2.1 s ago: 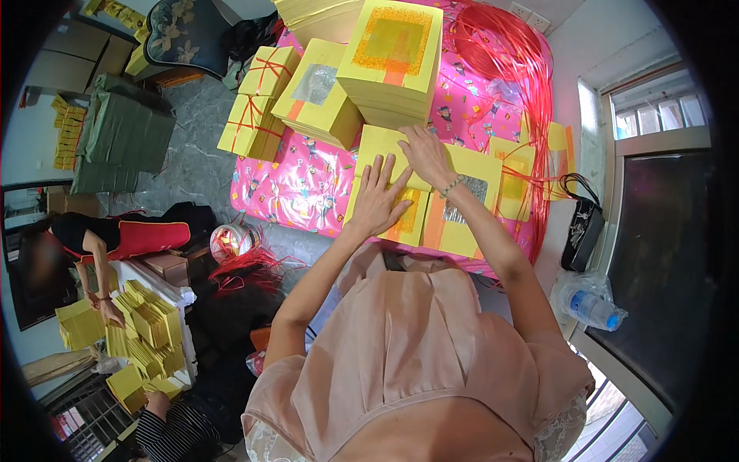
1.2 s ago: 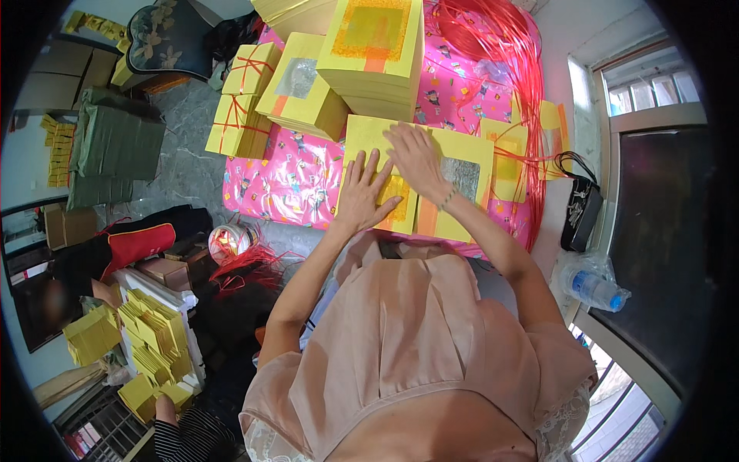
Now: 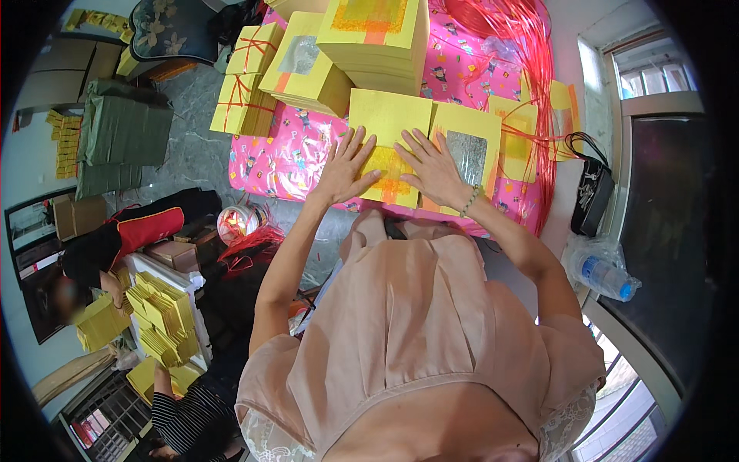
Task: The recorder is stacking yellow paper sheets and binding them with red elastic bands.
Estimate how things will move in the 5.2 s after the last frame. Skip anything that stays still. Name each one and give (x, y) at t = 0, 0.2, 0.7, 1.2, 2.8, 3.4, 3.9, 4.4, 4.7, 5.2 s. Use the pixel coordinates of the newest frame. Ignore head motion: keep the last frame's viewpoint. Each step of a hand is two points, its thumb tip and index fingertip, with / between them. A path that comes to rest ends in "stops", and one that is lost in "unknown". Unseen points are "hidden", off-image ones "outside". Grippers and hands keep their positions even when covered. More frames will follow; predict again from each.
yellow gold-foil paper sheets: (390, 118) (389, 115) (389, 112) (298, 140) (307, 164) stops
yellow gold-foil paper sheets: (389, 177) (389, 177) (389, 177) (389, 177) (375, 164) (378, 161) (377, 138) (383, 117) stops
left hand: (378, 173)/(372, 137) (373, 164)/(370, 134) (382, 133)/(352, 124) (289, 159)/(267, 158) (366, 198)/(362, 184) (370, 194)/(364, 180) (370, 158)/(359, 129) (400, 161)/(405, 131) stops
right hand: (404, 176)/(398, 144) (403, 165)/(395, 137) (405, 144)/(405, 132) (402, 187)/(400, 174) (399, 193)/(402, 189) (400, 190)/(404, 189) (408, 141)/(412, 133) (409, 103)/(413, 95) (400, 106)/(401, 93) (400, 107)/(401, 96)

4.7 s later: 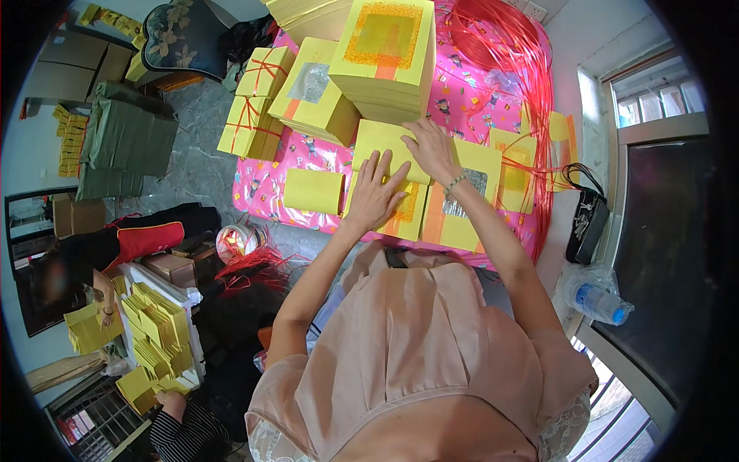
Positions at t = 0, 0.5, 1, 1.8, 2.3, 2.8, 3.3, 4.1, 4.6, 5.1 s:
yellow gold-foil paper sheets: (390, 151) (390, 151) (391, 149) (397, 151) (396, 150) (394, 149) (391, 147) (312, 188) stops
yellow gold-foil paper sheets: (405, 210) (405, 210) (405, 210) (405, 210) (405, 210) (405, 210) (405, 210) (405, 210) (405, 210) (384, 181)
left hand: (404, 193)/(409, 163) (403, 193)/(408, 164) (403, 194)/(407, 165) (389, 209)/(386, 172) (381, 206)/(374, 170) (381, 196)/(376, 169) (384, 161)/(372, 161) (308, 202)/(301, 197) (311, 202)/(303, 202) (304, 205)/(278, 204)
right hand: (405, 138)/(406, 126) (405, 139)/(406, 128) (408, 155)/(409, 136) (405, 214)/(407, 178) (405, 213)/(405, 179) (407, 189)/(403, 169) (406, 180)/(404, 170) (414, 216)/(413, 210) (406, 236)/(406, 220) (404, 232)/(408, 228)

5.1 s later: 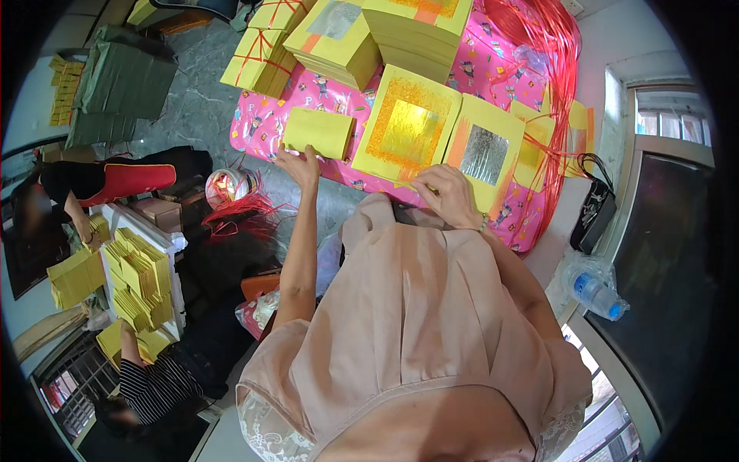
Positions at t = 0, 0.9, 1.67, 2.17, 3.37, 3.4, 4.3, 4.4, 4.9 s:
yellow gold-foil paper sheets: (408, 127) (412, 128) (412, 127) (415, 113) (411, 102) (411, 102) (411, 101) (410, 101) (417, 102)
left hand: (307, 148)/(280, 145) (382, 169)/(380, 162) (386, 159)/(380, 156) (389, 133)/(387, 114) (427, 153)/(428, 117) (427, 153)/(427, 117) (421, 158)/(422, 121) stops
right hand: (417, 186)/(421, 182) (417, 175)/(420, 176) (417, 177)/(423, 169) (433, 133)/(435, 133) (423, 89)/(423, 79) (423, 89)/(423, 79) (424, 93)/(426, 78) (428, 106)/(430, 86) (426, 159)/(431, 125)

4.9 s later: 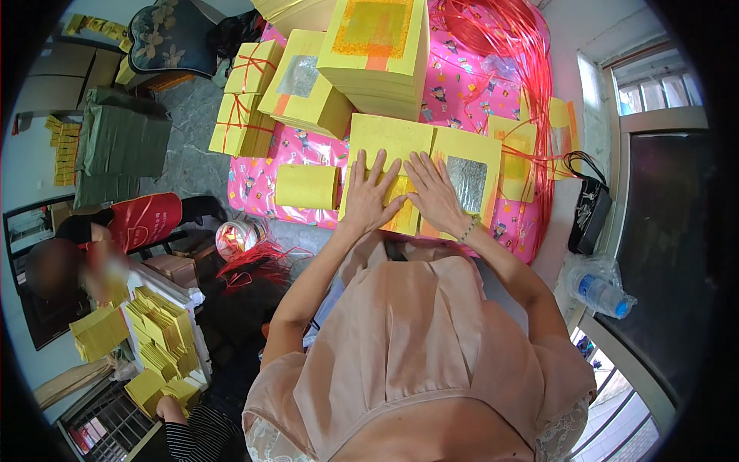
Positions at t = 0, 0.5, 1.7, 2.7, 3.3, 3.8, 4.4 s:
yellow gold-foil paper sheets: (390, 143) (391, 144) (388, 146) (291, 191) (306, 184) stops
left hand: (404, 197)/(399, 161) (388, 204)/(383, 165) (367, 180)/(361, 161) (294, 198)/(286, 193) (308, 194)/(296, 192) (303, 199)/(278, 198) (318, 195)/(300, 182)
right hand: (410, 196)/(408, 163) (407, 203)/(403, 169) (403, 177)/(398, 151) (408, 198)/(399, 187) (416, 204)/(408, 192) (401, 233)/(400, 212) (402, 230)/(400, 215)

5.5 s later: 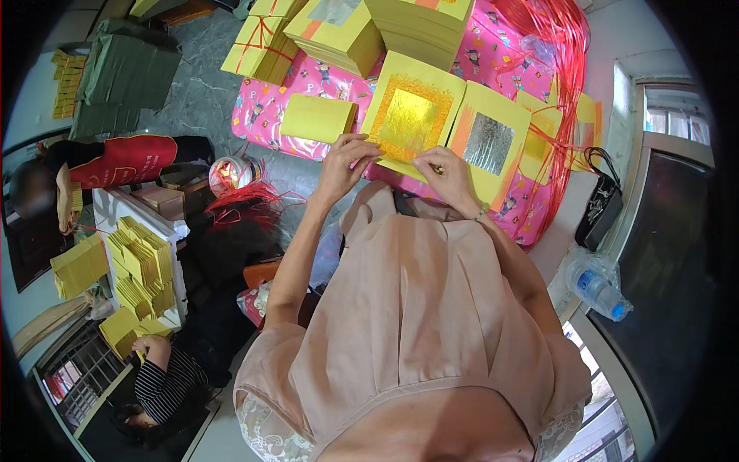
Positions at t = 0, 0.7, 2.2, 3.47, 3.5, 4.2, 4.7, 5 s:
yellow gold-foil paper sheets: (411, 115) (413, 115) (418, 85) stops
left hand: (371, 160)/(380, 151) (373, 157)/(378, 148) (424, 142)/(431, 109) (423, 146)/(417, 108) (423, 145)/(417, 108) (420, 147)/(416, 110) (403, 143)/(403, 112) (400, 145)/(393, 109)
right hand: (416, 163)/(418, 162) (414, 158)/(417, 162) (438, 81)/(442, 76) (429, 81)/(429, 70) (429, 81)/(429, 70) (420, 157)/(427, 119) (419, 157)/(423, 119) (420, 156)/(421, 120)

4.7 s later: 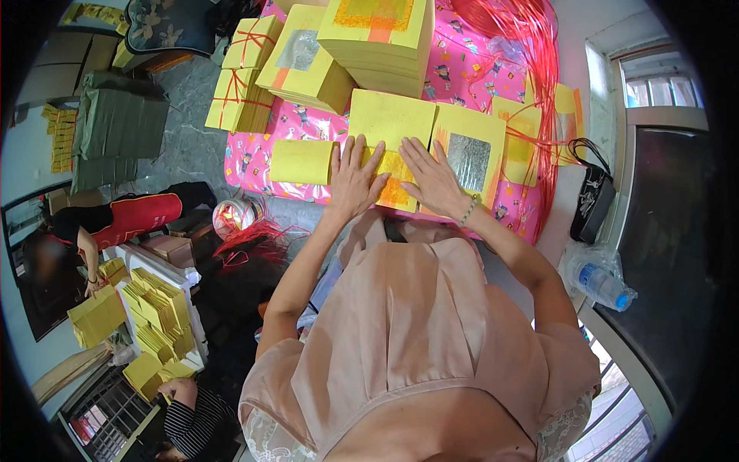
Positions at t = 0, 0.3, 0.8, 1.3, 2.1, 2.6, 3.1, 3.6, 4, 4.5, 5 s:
yellow gold-foil paper sheets: (391, 120) (391, 119) (391, 119) (390, 120) (309, 137) (299, 161) (304, 160) (295, 169) (301, 161) stops
yellow gold-foil paper sheets: (394, 181) (394, 181) (394, 181) (394, 181) (394, 181) (394, 181) (394, 181) (394, 181) (394, 181) (375, 157) (382, 157)
left hand: (386, 174)/(381, 144) (384, 177)/(372, 142) (383, 176)/(372, 142) (381, 164)/(369, 147) (307, 152)/(299, 151) (298, 173)/(293, 171) (304, 172)/(296, 171) (295, 184)/(279, 185) (312, 173)/(293, 162) (308, 172)/(288, 162) (374, 206)/(372, 190)
right hand: (403, 185)/(401, 148) (404, 184)/(400, 149) (405, 184)/(399, 149) (408, 156)/(404, 134) (419, 155)/(413, 141) (423, 176)/(415, 165) (420, 177)/(412, 166) (397, 208)/(394, 192) (401, 208)/(402, 199) (401, 199)/(405, 197) (401, 199)/(405, 196)

